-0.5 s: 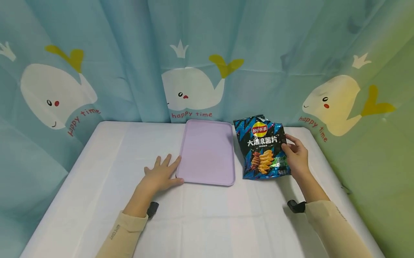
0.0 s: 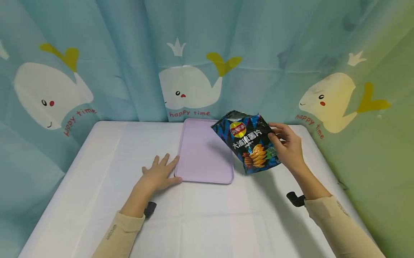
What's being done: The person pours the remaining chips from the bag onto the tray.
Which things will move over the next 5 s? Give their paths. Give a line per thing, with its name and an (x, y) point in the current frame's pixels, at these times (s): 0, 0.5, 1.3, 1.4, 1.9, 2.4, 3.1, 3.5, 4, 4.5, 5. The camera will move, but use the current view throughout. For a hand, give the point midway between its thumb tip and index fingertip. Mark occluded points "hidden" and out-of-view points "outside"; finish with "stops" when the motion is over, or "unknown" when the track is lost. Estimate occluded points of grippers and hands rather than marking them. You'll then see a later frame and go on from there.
blue and black chip bag: (248, 142) (236, 142) (231, 139) (232, 140) (232, 140) (229, 138) (233, 139) (233, 136) (233, 138) stops
right hand: (270, 129) (251, 124) (231, 117) (228, 118) (227, 119) (227, 115) (226, 114) (222, 115) (220, 118) (219, 119) (219, 121)

